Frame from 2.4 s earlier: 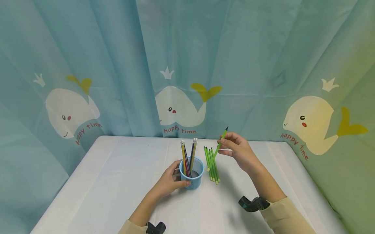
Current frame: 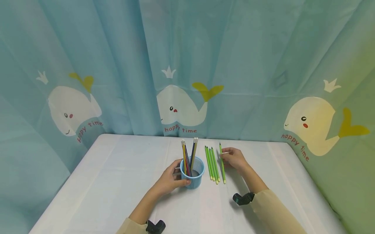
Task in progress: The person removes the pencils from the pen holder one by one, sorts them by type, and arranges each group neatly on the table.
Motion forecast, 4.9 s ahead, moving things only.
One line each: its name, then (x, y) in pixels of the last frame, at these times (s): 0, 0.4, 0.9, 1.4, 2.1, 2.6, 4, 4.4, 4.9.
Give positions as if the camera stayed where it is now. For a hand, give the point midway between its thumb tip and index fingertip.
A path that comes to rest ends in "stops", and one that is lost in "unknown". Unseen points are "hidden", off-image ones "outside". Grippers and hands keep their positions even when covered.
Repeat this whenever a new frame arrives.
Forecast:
green pencil: (223, 163) (221, 165) (218, 166) (217, 157) stops
light blue pen holder: (192, 174) (192, 174) (192, 174) (193, 172) (192, 166) stops
yellow striped pencil with eraser: (185, 158) (185, 158) (185, 158) (185, 158) (185, 158) (187, 150) (176, 144) (171, 140) (164, 145)
left hand: (189, 171) (189, 171) (188, 171) (188, 171) (182, 154) (186, 151) (176, 143) (172, 140) (164, 143)
right hand: (221, 154) (219, 155) (215, 157) (196, 169) (193, 163) stops

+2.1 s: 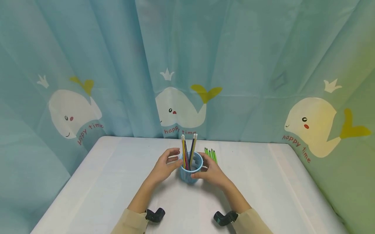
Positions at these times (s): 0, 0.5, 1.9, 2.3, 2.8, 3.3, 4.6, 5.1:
yellow striped pencil with eraser: (184, 153) (184, 152) (172, 146) (167, 142) (161, 147) (158, 153) (155, 162) (154, 166)
left hand: (181, 156) (185, 152) (174, 145) (170, 142) (163, 145) (159, 149) (158, 154) (157, 158)

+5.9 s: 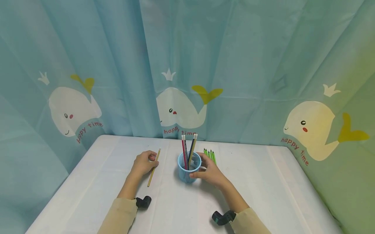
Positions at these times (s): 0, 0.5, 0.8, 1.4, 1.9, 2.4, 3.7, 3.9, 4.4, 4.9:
red striped pencil with eraser: (185, 153) (185, 153) (185, 153) (184, 152) (184, 150) (182, 149) (178, 144) (177, 143) (166, 141) (147, 146)
left hand: (156, 159) (168, 147) (178, 145) (182, 147) (184, 148) (182, 147) (177, 137) (176, 136) (164, 132) (145, 136)

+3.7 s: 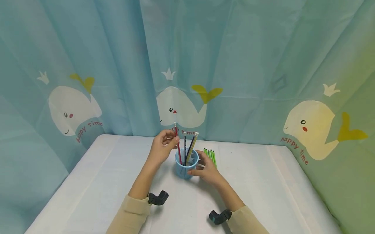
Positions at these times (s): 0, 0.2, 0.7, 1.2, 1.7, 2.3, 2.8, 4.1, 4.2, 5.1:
red striped pencil with eraser: (178, 144) (177, 143) (166, 140) (147, 146) (143, 151) (143, 154) (144, 158) (148, 165) (148, 166) (152, 167)
left hand: (177, 137) (176, 135) (164, 131) (145, 135) (141, 139) (143, 142) (145, 147) (150, 154) stops

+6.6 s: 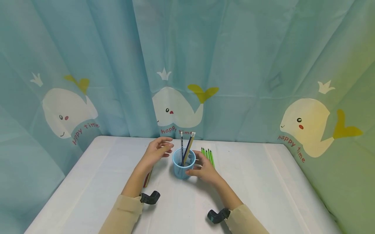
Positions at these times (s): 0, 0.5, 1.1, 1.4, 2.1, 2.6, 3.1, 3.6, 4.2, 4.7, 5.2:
dark blue striped pencil with eraser: (182, 149) (182, 149) (182, 149) (181, 149) (177, 147) (173, 145) (171, 142) (169, 144) (159, 148) (144, 153) (141, 157)
left hand: (172, 143) (177, 142) (182, 147) (181, 147) (177, 143) (173, 138) (171, 137) (169, 135) (159, 138) (146, 142) (143, 146)

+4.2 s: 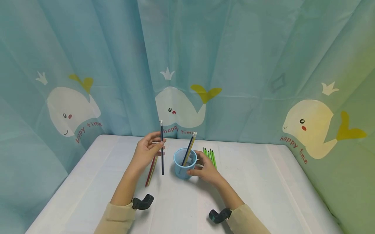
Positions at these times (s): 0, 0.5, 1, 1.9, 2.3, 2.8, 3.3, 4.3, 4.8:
dark blue striped pencil with eraser: (162, 148) (148, 152) (144, 156) (146, 164) (146, 167) (150, 168) (151, 164) stops
left hand: (162, 138) (149, 141) (146, 146) (148, 155) (148, 157) (149, 158) (154, 151) (186, 143) (190, 147)

